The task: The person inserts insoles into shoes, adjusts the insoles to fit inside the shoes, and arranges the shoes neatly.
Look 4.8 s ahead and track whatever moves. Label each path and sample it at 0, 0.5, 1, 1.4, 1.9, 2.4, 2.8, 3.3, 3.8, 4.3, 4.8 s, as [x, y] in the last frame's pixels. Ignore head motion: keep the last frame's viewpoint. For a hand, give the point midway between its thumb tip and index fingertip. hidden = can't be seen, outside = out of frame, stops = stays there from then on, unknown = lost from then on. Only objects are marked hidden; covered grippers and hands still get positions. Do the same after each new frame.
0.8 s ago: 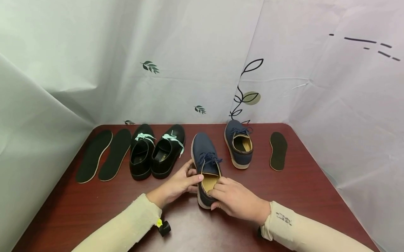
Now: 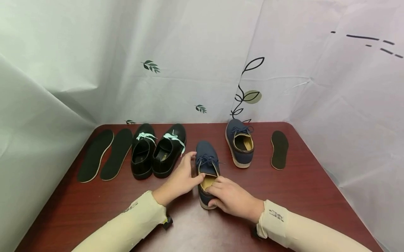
left hand: [197, 165] [204, 174] [205, 170] [207, 167] [201, 161] [203, 164] stops
right hand: [203, 202] [201, 200] [202, 202] [207, 206] [208, 205] [208, 205] [205, 203] [211, 194] [239, 166] [265, 151] [270, 153]

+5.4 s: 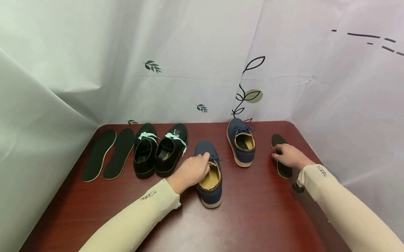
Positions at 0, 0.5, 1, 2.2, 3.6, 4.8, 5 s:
dark insole: [282, 155] [281, 154] [281, 157] [281, 154] [241, 185] [222, 192] [219, 191]
right hand: [273, 154] [275, 149] [275, 150] [281, 151] [234, 177] [218, 186] [216, 186]

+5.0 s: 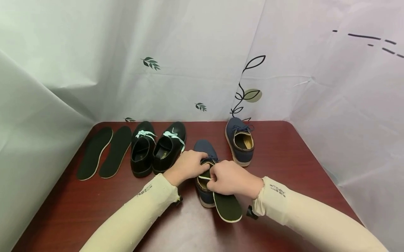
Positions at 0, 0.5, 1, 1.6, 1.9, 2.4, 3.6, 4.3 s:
dark insole: [222, 195] [216, 193] [215, 191] [212, 184] [211, 184] [207, 181] hidden [204, 178]
right hand: [215, 186] [204, 184] [211, 190] [212, 184] [210, 179] [206, 187] [205, 179] [204, 189]

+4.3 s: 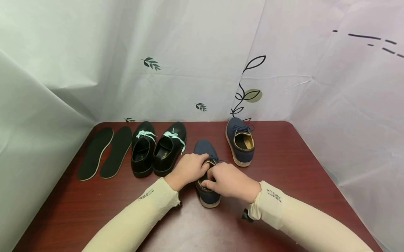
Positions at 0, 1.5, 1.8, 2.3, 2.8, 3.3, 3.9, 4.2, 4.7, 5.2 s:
navy blue lace-up shoe: [208, 171] [208, 172] [208, 172] [208, 172] [208, 172] [208, 170] [212, 160] [217, 154] [229, 143] [243, 133]
dark insole: [205, 178] [210, 172] [210, 173] [209, 175] [209, 176] [209, 176] [216, 170] [222, 166] [234, 157] [248, 148]
left hand: [204, 165] [204, 164] [203, 165] [205, 163] [204, 160] [194, 156] [195, 153] [200, 151] [210, 142] [223, 132]
right hand: [205, 189] [204, 201] [204, 202] [203, 201] [202, 201] [204, 202] [213, 197] [218, 192] [231, 183] [244, 172]

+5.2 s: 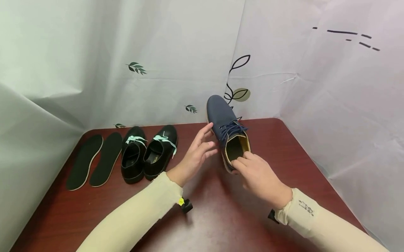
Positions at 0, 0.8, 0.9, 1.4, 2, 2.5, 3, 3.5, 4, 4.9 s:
navy blue lace-up shoe: [229, 132] [246, 124] [249, 123] [257, 129] [251, 139] stops
dark insole: [234, 147] [250, 135] [253, 133] [260, 134] [252, 140] stops
left hand: [210, 133] [213, 136] [211, 139] [205, 143] [199, 147] [202, 152] [199, 156] [193, 156] [177, 160] [150, 169]
right hand: [233, 171] [248, 156] [250, 154] [255, 153] [248, 155] [247, 155] [248, 151] [228, 152] [207, 160] [172, 168]

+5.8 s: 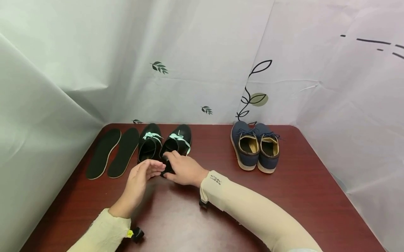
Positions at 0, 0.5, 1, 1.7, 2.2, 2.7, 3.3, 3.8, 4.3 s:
black shoe with mint laces: [177, 148] [176, 149] [176, 150] [183, 152] [193, 158] [207, 166] [209, 168] [207, 166] [201, 167]
left hand: [151, 163] [149, 161] [154, 165] [162, 163] [173, 155] [192, 163] [196, 166] [194, 164] [189, 164]
right hand: [160, 165] [159, 170] [162, 172] [176, 182] [190, 194] [203, 204] [206, 204] [202, 203] [197, 200]

